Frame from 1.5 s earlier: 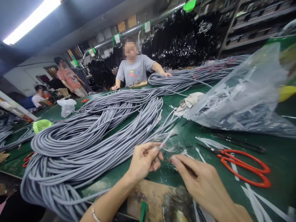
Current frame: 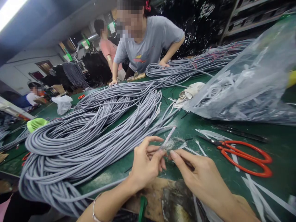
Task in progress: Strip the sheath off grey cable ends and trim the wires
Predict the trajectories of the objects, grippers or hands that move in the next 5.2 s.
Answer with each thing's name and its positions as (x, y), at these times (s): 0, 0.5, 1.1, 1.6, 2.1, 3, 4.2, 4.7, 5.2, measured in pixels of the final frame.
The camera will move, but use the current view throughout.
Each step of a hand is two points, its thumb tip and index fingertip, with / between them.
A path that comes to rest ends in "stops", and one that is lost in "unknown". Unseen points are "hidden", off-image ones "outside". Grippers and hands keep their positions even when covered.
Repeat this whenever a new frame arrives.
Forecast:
grey cable with stripped end: (163, 147) (163, 147) (163, 148) (165, 149) (170, 153) (167, 159) (150, 150) (176, 158) (171, 160)
left hand: (169, 147)/(163, 142) (166, 147)/(159, 141) (168, 147)/(160, 141) (167, 150)/(162, 143) (172, 156)/(166, 145) (175, 161)/(167, 170) (154, 147)/(151, 136) (171, 157)/(174, 160) (134, 132)/(137, 140)
right hand: (173, 151)/(174, 168) (173, 151)/(176, 168) (172, 154)/(174, 170) (173, 154)/(177, 172) (177, 151)/(177, 165) (209, 133)/(209, 146) (193, 143)/(192, 141) unknown

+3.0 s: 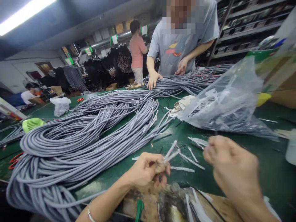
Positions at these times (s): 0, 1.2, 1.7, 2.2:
grey cable with stripped end: (164, 161) (150, 152) (171, 162) (167, 162)
left hand: (171, 162)/(164, 172) (153, 149)/(150, 140) (167, 161)/(169, 163) (133, 136)/(137, 144)
right hand: (199, 139)/(200, 151) (186, 148)/(185, 146) unknown

